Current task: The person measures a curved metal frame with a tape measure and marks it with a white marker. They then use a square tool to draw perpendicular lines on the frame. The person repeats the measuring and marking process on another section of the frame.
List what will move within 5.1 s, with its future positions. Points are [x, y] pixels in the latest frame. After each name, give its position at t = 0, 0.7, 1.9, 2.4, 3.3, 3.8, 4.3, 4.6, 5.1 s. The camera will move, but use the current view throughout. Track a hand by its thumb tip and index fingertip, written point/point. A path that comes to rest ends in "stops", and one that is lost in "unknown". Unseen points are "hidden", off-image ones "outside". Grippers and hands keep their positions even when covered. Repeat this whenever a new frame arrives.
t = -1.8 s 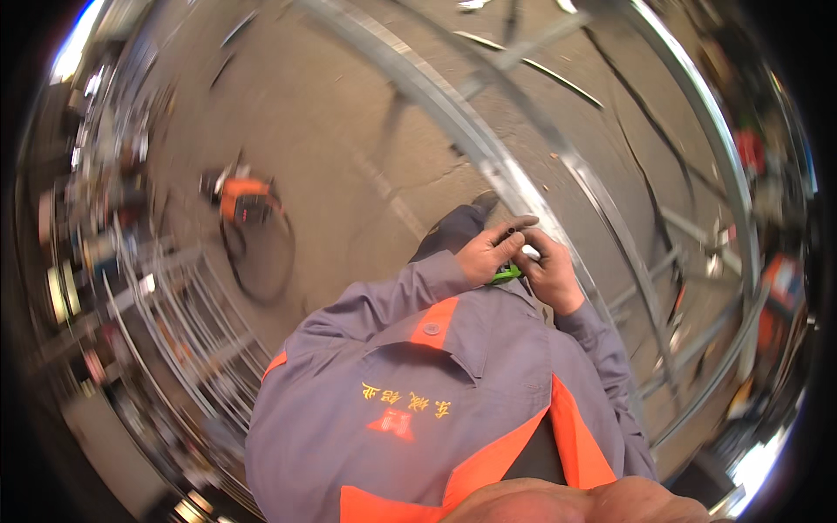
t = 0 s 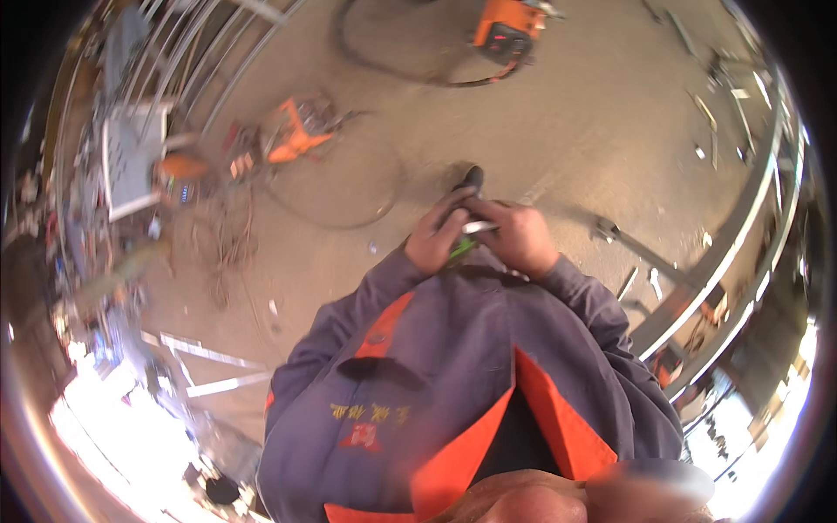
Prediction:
white marker pen: [479, 228] [419, 239] [337, 256] [262, 280] [157, 253] [173, 196] [177, 192] [178, 194] [160, 180]
green tape measure: [462, 248] [409, 255] [341, 271] [283, 290] [190, 315] [165, 271] [156, 263] stops
left hand: [452, 214]/[457, 190] [409, 232]/[410, 199] [333, 252]/[341, 233] [269, 278]/[274, 262] [183, 312]/[189, 303] [164, 270]/[173, 266] [158, 262]/[165, 259] stops
right hand: [478, 231]/[468, 204] [412, 240]/[395, 222] [340, 262]/[320, 250] [265, 282]/[247, 275] [157, 257]/[157, 255] [172, 200]/[174, 192] [178, 193]/[176, 186] [177, 195]/[178, 190] [159, 184]/[161, 180]

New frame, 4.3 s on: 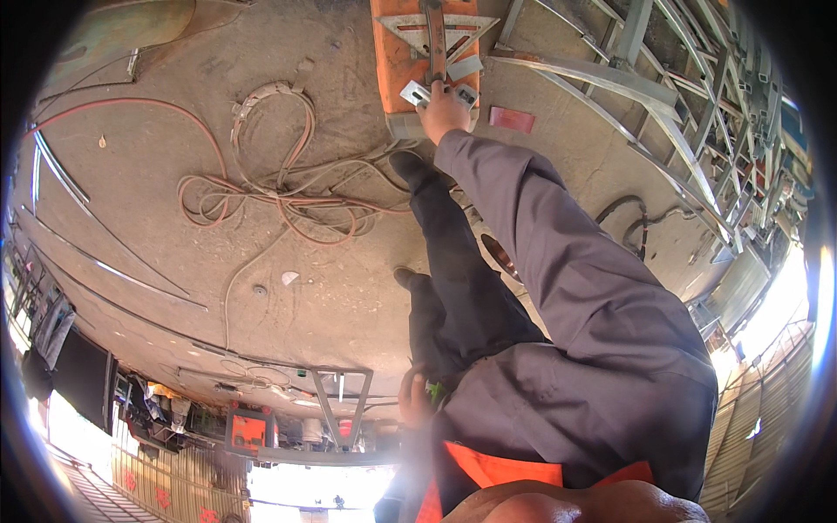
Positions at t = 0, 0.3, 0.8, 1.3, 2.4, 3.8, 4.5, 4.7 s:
white marker pen: [421, 97] [419, 105] [445, 35] outside [329, 510] [442, 474] [445, 459] [442, 454]
green tape measure: [433, 391] [438, 391] [441, 385] [444, 368] [411, 467] [452, 470] hidden hidden
small metal angle piece used as a square: hidden hidden outside hidden [339, 516] [451, 477] [459, 454] [457, 447]
small square metal plate with a hole: [416, 93] [435, 91] [420, 92] [420, 92] hidden hidden hidden hidden
left hand: [416, 375]/[423, 364] [420, 373]/[426, 362] [425, 367]/[429, 357] [437, 355]/[427, 348] [393, 469]/[390, 461] [450, 473]/[448, 468] [458, 453]/[461, 448] [456, 445]/[459, 441]
right hand: [419, 104]/[434, 87] [418, 110]/[428, 102] [437, 41]/[443, 34] outside [339, 508]/[327, 502] [446, 475]/[447, 472] [449, 460]/[449, 456] [446, 455]/[446, 452]

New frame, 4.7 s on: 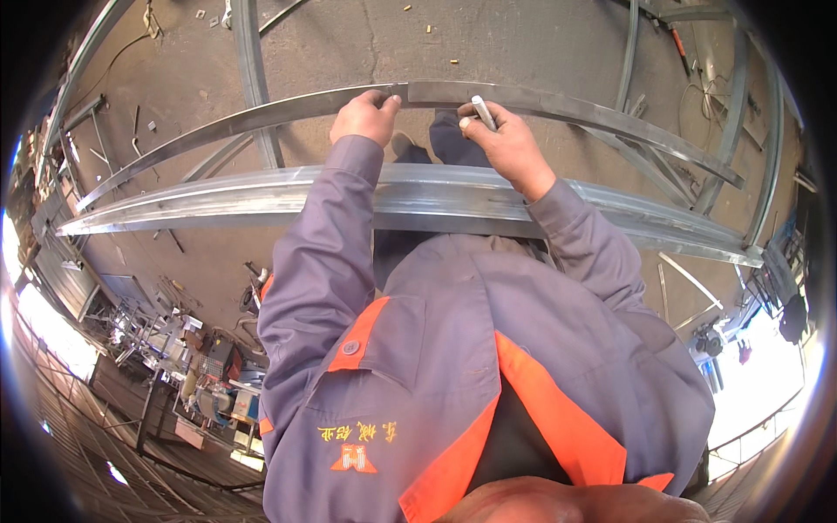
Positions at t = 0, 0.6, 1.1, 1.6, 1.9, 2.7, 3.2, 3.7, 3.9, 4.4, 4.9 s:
white marker pen: [484, 114] [474, 110] [444, 157] [387, 145] [395, 126] [394, 114] [394, 113] [395, 119] [396, 121] [395, 121] [394, 112]
small metal angle piece used as a square: [390, 94] [397, 92] [403, 91] [406, 89] [408, 91] [408, 87] [410, 87] [413, 88] stops
left hand: [396, 99]/[383, 101] [401, 99]/[389, 99] [401, 94]/[395, 82] [407, 86]/[399, 75] [408, 85]/[399, 75] [408, 83]/[396, 59] [409, 84]/[395, 59] [408, 84]/[396, 60] stops
right hand: [465, 123]/[461, 116] [455, 112]/[454, 109] [432, 139]/[426, 137] [366, 157]/[381, 133] [371, 149]/[383, 128] [374, 138]/[382, 115] [370, 138]/[381, 117] [371, 142]/[382, 123] [370, 144]/[381, 128] [370, 147]/[380, 128] [371, 139]/[379, 121]

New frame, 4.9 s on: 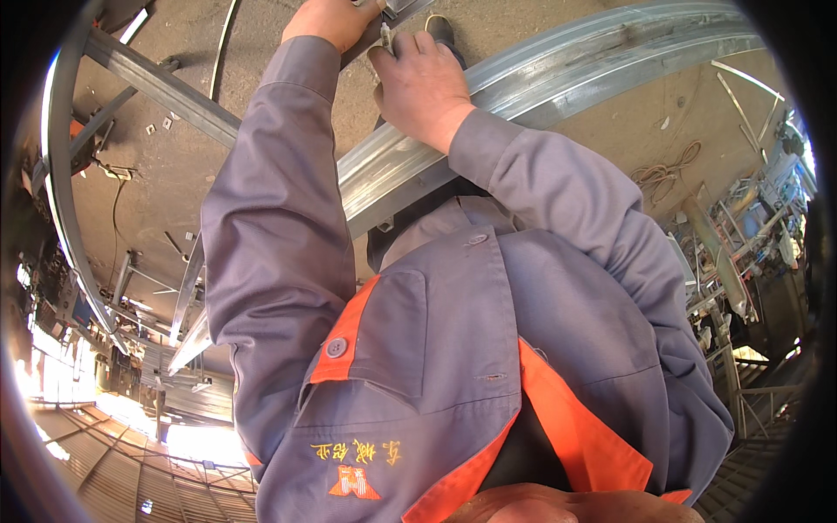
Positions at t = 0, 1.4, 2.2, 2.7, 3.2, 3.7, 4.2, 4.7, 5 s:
white marker pen: [387, 39] [469, 78] [438, 51] [465, 86] [510, 45] [520, 34] [625, 100] [558, 160] [544, 126]
green tape measure: hidden hidden hidden hidden [437, 225] [507, 211] [547, 209] [518, 206] [481, 182]
small metal angle piece used as a square: [388, 12] [384, 13] [341, 68] [436, 145] [533, 75] [541, 82] stops
left hand: [378, 3]/[349, 3] [399, 23]/[355, 2] [368, 73]/[332, 57] [454, 173]/[430, 120] [429, 179]/[442, 171] [498, 181]/[493, 160] [549, 178]/[535, 148] [525, 181]/[506, 151] [471, 151]/[461, 108]
right hand: [385, 82]/[379, 58] [453, 108]/[444, 74] [436, 89]/[425, 72] [455, 129]/[446, 100] [544, 72]/[521, 64] [541, 70]/[517, 49] [609, 113]/[593, 78] [546, 188]/[517, 165] [530, 152]/[501, 115]

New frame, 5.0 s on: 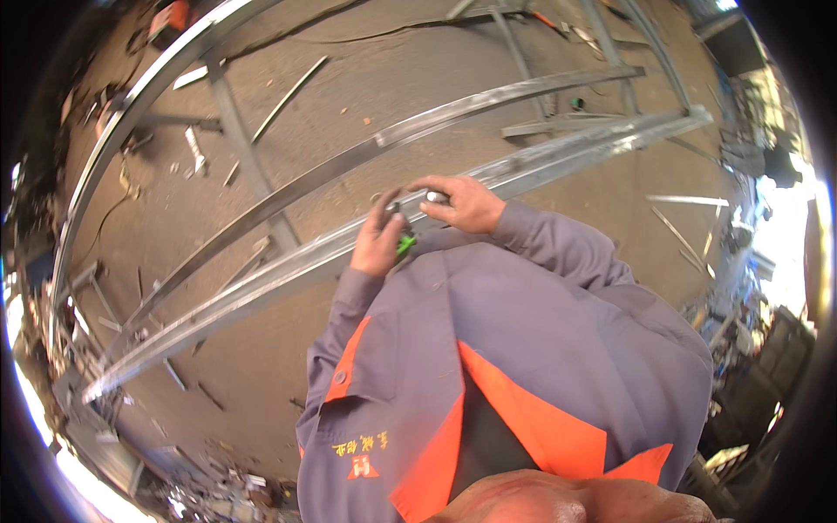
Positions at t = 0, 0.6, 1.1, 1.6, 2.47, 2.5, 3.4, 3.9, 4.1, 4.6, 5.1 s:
white marker pen: [437, 197] [565, 84] [561, 83] [567, 82] outside outside [499, 15] [522, 118] [521, 134] [443, 204] [421, 124]
green tape measure: [405, 242] hidden hidden hidden hidden hidden [408, 41] [525, 193] [514, 231] [409, 362] [320, 339]
short steel bar: [517, 92] [578, 72] [577, 71] [579, 64] outside outside outside stops
left hand: [401, 219]/[401, 198] [410, 135]/[395, 115] [406, 147]/[391, 131] [412, 138]/[400, 135] outside outside [398, 30]/[398, 24] [517, 171]/[512, 161] [510, 211]/[506, 199] [397, 345]/[396, 331] [305, 319]/[310, 308]
right hand: [428, 209]/[416, 192] [567, 96]/[563, 78] [566, 90]/[561, 80] [570, 89]/[565, 79] outside outside [489, 16]/[488, 13] [512, 124]/[507, 119] [509, 142]/[506, 134] [432, 215]/[434, 201] [397, 112]/[400, 120]

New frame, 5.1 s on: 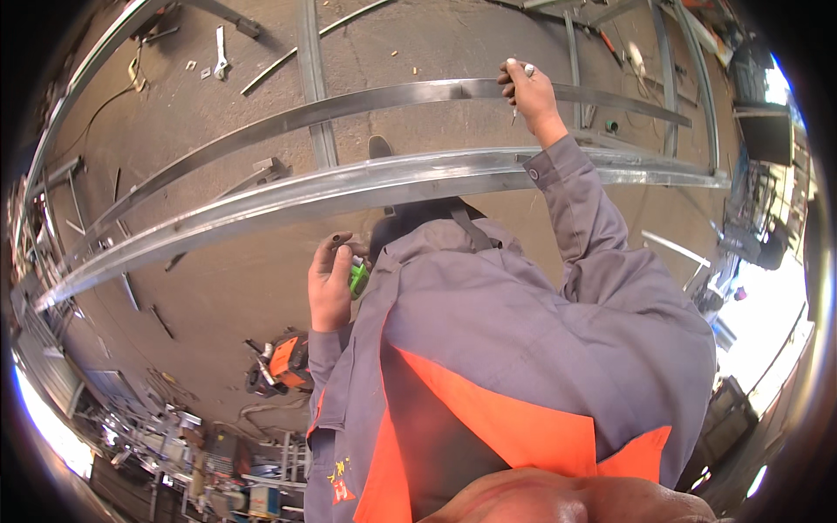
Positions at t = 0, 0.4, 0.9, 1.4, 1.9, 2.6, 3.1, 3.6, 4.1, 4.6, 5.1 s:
white marker pen: [523, 86] [537, 110] [464, 61] outside outside outside [387, 92] [374, 116] [358, 120] [346, 129] [390, 111]
green tape measure: [357, 277] [352, 213] [301, 181] [259, 176] [254, 128] [191, 54] [252, 164] [250, 184] hidden hidden hidden
short steel bar: [85, 68] [85, 68] [85, 68] [85, 68] outside [160, 37] [204, 148] [221, 154] [233, 140] [240, 139] [261, 130]
left hand: [347, 248]/[352, 237] [356, 177]/[363, 177] [307, 151]/[319, 151] [257, 161]/[270, 151] [252, 107]/[266, 101] [175, 39]/[183, 39] [238, 138]/[245, 142] [235, 160]/[240, 162] [227, 171]/[213, 147] [221, 166]/[217, 147] [238, 157]/[233, 140]
right hand: [508, 66]/[500, 75] [519, 102]/[522, 103] [441, 54]/[451, 54] outside outside outside [388, 96]/[373, 79] [373, 119]/[361, 100] [361, 125]/[353, 104] [348, 135]/[352, 118] [396, 113]/[391, 93]

